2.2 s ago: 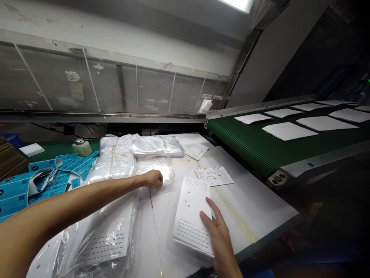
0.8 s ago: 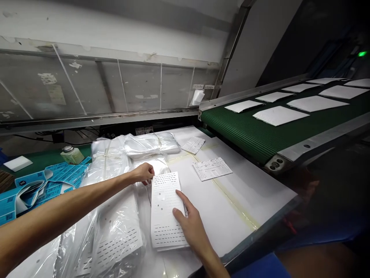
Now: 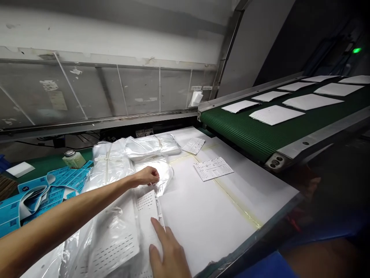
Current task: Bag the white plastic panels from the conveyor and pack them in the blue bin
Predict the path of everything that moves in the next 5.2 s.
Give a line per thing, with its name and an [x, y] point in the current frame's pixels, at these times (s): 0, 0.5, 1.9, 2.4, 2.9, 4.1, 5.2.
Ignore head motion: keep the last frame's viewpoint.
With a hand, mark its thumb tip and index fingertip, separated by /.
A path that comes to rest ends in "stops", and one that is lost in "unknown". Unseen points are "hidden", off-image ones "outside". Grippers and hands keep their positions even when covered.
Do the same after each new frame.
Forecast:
pair of white slotted plastic panels: [150, 228] [171, 211] [163, 211] [165, 194] [165, 209] [184, 213] [170, 194]
clear plastic bag: [156, 179] [157, 184] [164, 185] [163, 182] [163, 195] [194, 206] [167, 201]
left hand: [158, 181]/[158, 180] [160, 183]/[157, 188] [160, 173]/[161, 176] [160, 181]/[161, 184] [166, 203]/[166, 207] [176, 218]/[183, 203] [170, 182]/[173, 184]
right hand: [161, 245]/[160, 216] [180, 207]/[181, 191] [170, 201]/[167, 183] [168, 188]/[175, 173] [176, 189]/[171, 190] [184, 222]/[187, 213] [180, 216]/[184, 198]

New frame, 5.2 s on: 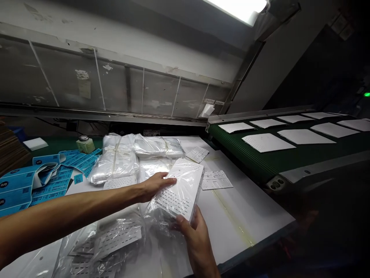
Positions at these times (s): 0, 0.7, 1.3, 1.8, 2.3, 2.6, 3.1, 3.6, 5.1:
pair of white slotted plastic panels: [180, 189] [134, 190] [112, 214] hidden hidden hidden hidden [90, 219] [90, 219]
clear plastic bag: [176, 195] [137, 194] [115, 217] hidden hidden hidden hidden [90, 221] [90, 221]
white ribbed plastic panel: [236, 127] [236, 127] [236, 127] [236, 127] [236, 127] [231, 130] [212, 129] [175, 200] [169, 222]
white slotted plastic panel: [268, 142] [268, 142] [268, 142] [268, 142] [268, 142] [260, 144] [257, 153] [168, 222] [169, 232]
left hand: [177, 181]/[178, 184] [130, 190]/[138, 176] [92, 198]/[102, 198] unknown
right hand: [183, 212]/[186, 199] [157, 193]/[152, 190] [120, 201]/[132, 193] unknown

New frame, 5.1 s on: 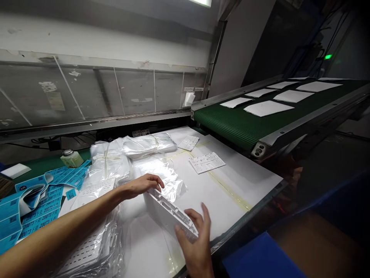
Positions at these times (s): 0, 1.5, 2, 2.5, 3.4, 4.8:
white ribbed plastic panel: [172, 212] [223, 224] [199, 211] [206, 219] [183, 206] [171, 189]
white slotted plastic panel: [168, 218] [223, 222] [199, 210] [207, 218] [184, 204] [172, 189]
left hand: [160, 188]/[163, 189] [174, 192]/[173, 190] [173, 189]/[172, 190] [174, 176]/[171, 179] [170, 175]/[168, 179] [168, 186]/[169, 187]
right hand: [180, 224]/[197, 204] [239, 233]/[240, 226] [217, 217]/[215, 209] [215, 217]/[214, 212] [194, 200]/[189, 199] [183, 192]/[178, 183]

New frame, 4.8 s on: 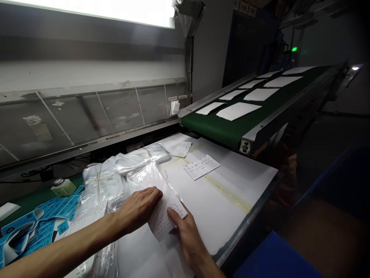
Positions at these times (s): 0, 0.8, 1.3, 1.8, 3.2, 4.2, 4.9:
white ribbed plastic panel: [162, 204] [172, 198] [175, 209] [176, 210] [120, 198] [65, 263] [65, 263]
white slotted plastic panel: [162, 204] [172, 200] [174, 211] [176, 213] [119, 198] [63, 262] [63, 262]
clear plastic bag: [155, 193] [169, 197] [175, 200] [176, 207] [122, 201] [67, 264] [67, 264]
white slotted plastic panel: [238, 111] [238, 111] [238, 111] [238, 111] [238, 111] [238, 111] [224, 117]
left hand: [157, 201]/[159, 202] [166, 206]/[173, 194] [162, 211]/[169, 195] [164, 228]/[174, 206] [108, 194]/[118, 184] unknown
right hand: [172, 206]/[170, 196] [187, 223]/[185, 209] [178, 211]/[179, 201] [178, 223]/[180, 214] [133, 189]/[148, 172] [161, 197]/[167, 187] [220, 114]/[219, 110]

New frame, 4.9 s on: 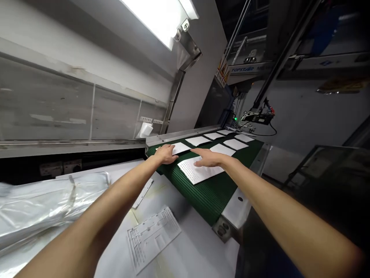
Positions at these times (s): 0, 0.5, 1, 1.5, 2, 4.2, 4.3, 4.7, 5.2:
white ribbed plastic panel: [179, 148] [162, 149] hidden outside outside hidden hidden hidden hidden
white slotted plastic panel: [200, 168] [233, 144] hidden hidden hidden hidden hidden hidden hidden
left hand: [179, 156]/[176, 148] [158, 147]/[161, 149] unknown
right hand: [195, 161]/[194, 155] [225, 133]/[226, 139] unknown

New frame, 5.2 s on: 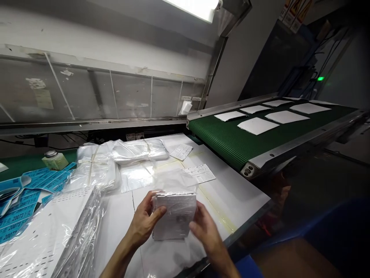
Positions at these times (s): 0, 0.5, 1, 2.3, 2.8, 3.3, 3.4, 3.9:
white ribbed plastic panel: [175, 215] [177, 215] [176, 218] [139, 220] [34, 228] [33, 237] [36, 235] [27, 237]
white slotted plastic panel: [174, 218] [177, 218] [176, 221] [141, 218] [34, 225] [31, 235] [34, 233] [25, 234]
clear plastic bag: [174, 207] [178, 214] [174, 223] [135, 222] [40, 227] [25, 240] [27, 238] [17, 240]
left hand: [165, 203]/[168, 193] [169, 215]/[170, 201] [168, 223]/[168, 207] [124, 253]/[120, 207] [24, 217]/[44, 213] [29, 230]/[39, 226] [29, 231]/[40, 227] [18, 231]/[29, 227]
right hand: [187, 218]/[186, 197] [185, 232]/[185, 214] [173, 243]/[176, 221] [146, 213]/[157, 200] [27, 238]/[68, 205] outside/[55, 218] outside/[58, 218] outside/[49, 218]

